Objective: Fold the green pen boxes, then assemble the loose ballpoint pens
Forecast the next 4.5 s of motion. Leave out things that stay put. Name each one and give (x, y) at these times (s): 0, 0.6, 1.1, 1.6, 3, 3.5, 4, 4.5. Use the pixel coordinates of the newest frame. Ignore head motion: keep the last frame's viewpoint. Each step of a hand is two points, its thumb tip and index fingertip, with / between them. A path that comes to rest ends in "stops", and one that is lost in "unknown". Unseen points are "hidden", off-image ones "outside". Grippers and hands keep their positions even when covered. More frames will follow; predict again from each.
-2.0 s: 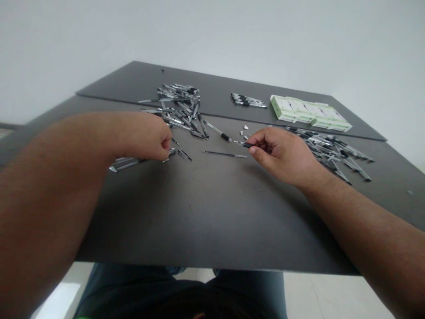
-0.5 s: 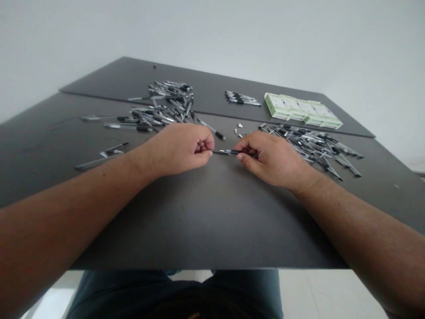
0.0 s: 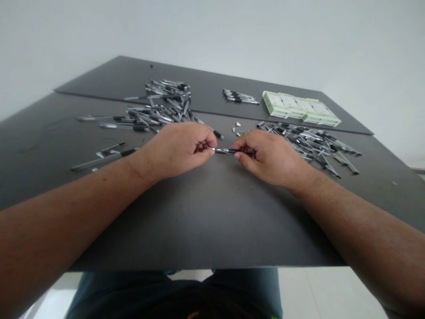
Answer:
silver cone pen tip: (213, 150) (218, 154) (221, 155) stops
left hand: (208, 149)/(210, 151) (213, 154)/(215, 156) stops
right hand: (238, 154)/(231, 152) (234, 158)/(229, 156) (232, 157)/(224, 159) (232, 159)/(226, 156) (230, 160)/(229, 163) (229, 162)/(228, 163) stops

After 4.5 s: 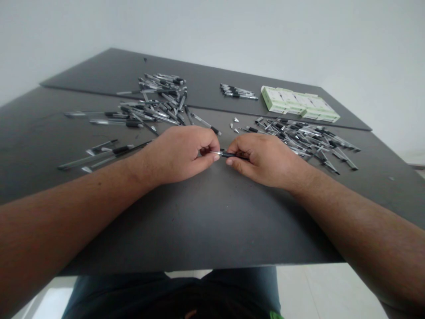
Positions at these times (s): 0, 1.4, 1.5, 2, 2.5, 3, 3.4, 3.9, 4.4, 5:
clear pen with black grip: (230, 155) (230, 148) (230, 148) (231, 149) (240, 136) (239, 137) (237, 141) (233, 147) (230, 150) (229, 152)
silver cone pen tip: (219, 153) (215, 145) (216, 146) (216, 147) (222, 128) (222, 131) (220, 135) (214, 145) (212, 148) (211, 151)
clear pen cap with black clip: hidden hidden hidden hidden (170, 150) (174, 149) (177, 145) (197, 142) (202, 147) (208, 150)
left hand: (213, 153)/(213, 156) (210, 146)/(208, 149) (210, 146)/(208, 149) (209, 148)/(208, 151) (179, 114)/(182, 111) (163, 149)/(175, 150) (170, 149)/(176, 146) (191, 147)/(193, 144) (196, 152)/(198, 149) (200, 153)/(204, 150)
right hand: (228, 160)/(228, 159) (232, 154)/(229, 153) (233, 152)/(230, 153) (234, 152)/(230, 154) (239, 140)/(237, 142) (239, 142)/(238, 144) (238, 145)/(235, 145) (235, 149)/(230, 150) (234, 153)/(229, 153) (232, 155)/(228, 157)

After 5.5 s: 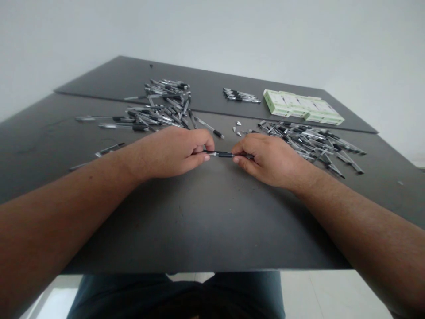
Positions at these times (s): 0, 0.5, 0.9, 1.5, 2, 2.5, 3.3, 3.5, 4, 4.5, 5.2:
clear pen with black grip: (232, 155) (231, 155) (231, 156) (231, 156) (230, 156) (231, 156) (248, 109) (247, 105) (244, 101) hidden hidden
clear pen cap with black clip: (212, 152) (213, 154) (214, 154) (214, 154) (214, 155) (214, 155) (233, 107) (234, 105) hidden hidden hidden
left hand: (205, 156)/(209, 151) (205, 157)/(209, 153) (205, 158)/(208, 155) (206, 159)/(209, 156) (206, 158)/(208, 157) (207, 157)/(209, 155) (203, 147)/(206, 147) (203, 149)/(205, 151) (204, 151)/(203, 155) (203, 149)/(204, 153) (199, 144)/(202, 147)
right hand: (236, 158)/(231, 159) (234, 159)/(230, 160) (234, 159)/(230, 161) (235, 158)/(231, 160) (234, 158)/(230, 161) (234, 158)/(230, 160) (255, 112)/(248, 111) (252, 106)/(248, 107) (248, 103)/(247, 105) (248, 103)/(247, 104) (223, 143)/(215, 132)

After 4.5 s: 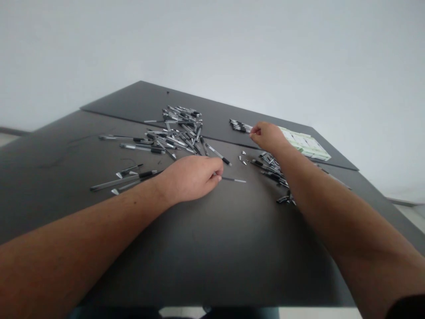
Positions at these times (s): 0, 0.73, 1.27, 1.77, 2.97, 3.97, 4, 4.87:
clear pen barrel with black grip: (219, 155) (219, 155) (229, 159) (229, 159) (262, 170) (258, 174) stops
thin ink refill: (227, 178) (227, 178) (227, 178) (227, 178) (223, 181) (223, 165) (223, 165) (228, 160)
left hand: (214, 176)/(214, 179) (210, 170)/(211, 172) (214, 166)/(222, 159) (222, 165)/(211, 172) (206, 174)/(203, 177) (210, 158)/(207, 158) (210, 158)/(207, 158) (214, 150)/(215, 151)
right hand: (252, 135)/(250, 135) (230, 170)/(222, 159) (241, 176)/(229, 168) unknown

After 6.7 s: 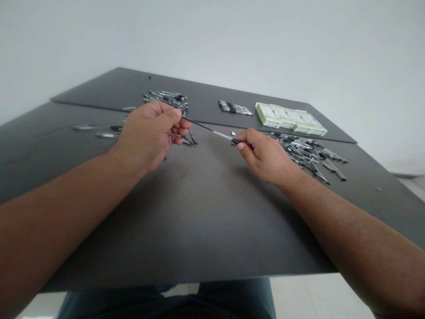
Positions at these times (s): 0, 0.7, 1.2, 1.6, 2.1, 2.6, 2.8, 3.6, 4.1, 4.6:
clear pen barrel with black grip: (246, 144) (245, 145) (245, 145) (244, 147) (230, 157) (230, 157) (229, 159) (237, 150) stops
thin ink refill: (206, 128) (206, 127) (206, 128) (211, 134) (214, 152) (211, 152) (211, 154) (219, 143) stops
left hand: (182, 114)/(177, 116) (180, 115)/(177, 116) (181, 116)/(178, 116) (188, 123)/(186, 123) (210, 153)/(208, 151) (207, 156)/(205, 153) (206, 156)/(205, 156) (179, 127)/(180, 124) (160, 136)/(167, 137) (151, 155)/(160, 153)
right hand: (237, 145)/(233, 146) (236, 146)/(232, 146) (236, 146)/(232, 146) (235, 147)/(230, 147) (227, 159)/(220, 156) (226, 160)/(223, 158) (226, 161)/(222, 159) (233, 153)/(229, 151) stops

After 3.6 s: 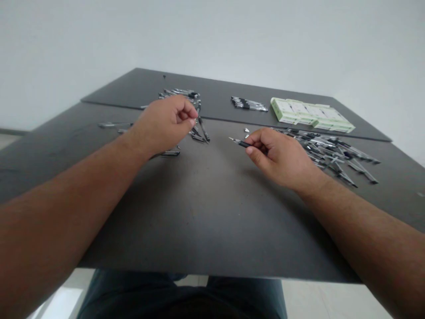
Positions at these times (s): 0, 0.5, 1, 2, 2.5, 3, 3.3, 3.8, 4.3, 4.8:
thin ink refill: (233, 139) (233, 140) (232, 142) (230, 145) (228, 146) (226, 148) (226, 149) (226, 147) (234, 138) (229, 146)
silver cone pen tip: (114, 173) (114, 173) (114, 173) (114, 173) (114, 173) (114, 177) hidden hidden hidden (215, 147)
left hand: (193, 123)/(195, 121) (175, 133)/(181, 133) (166, 151)/(175, 149) (145, 136)/(149, 138) (106, 167)/(115, 169) (108, 176)/(113, 179) (117, 169)/(120, 173) (138, 170)/(142, 170) (226, 142)/(218, 139) (221, 154)/(214, 147)

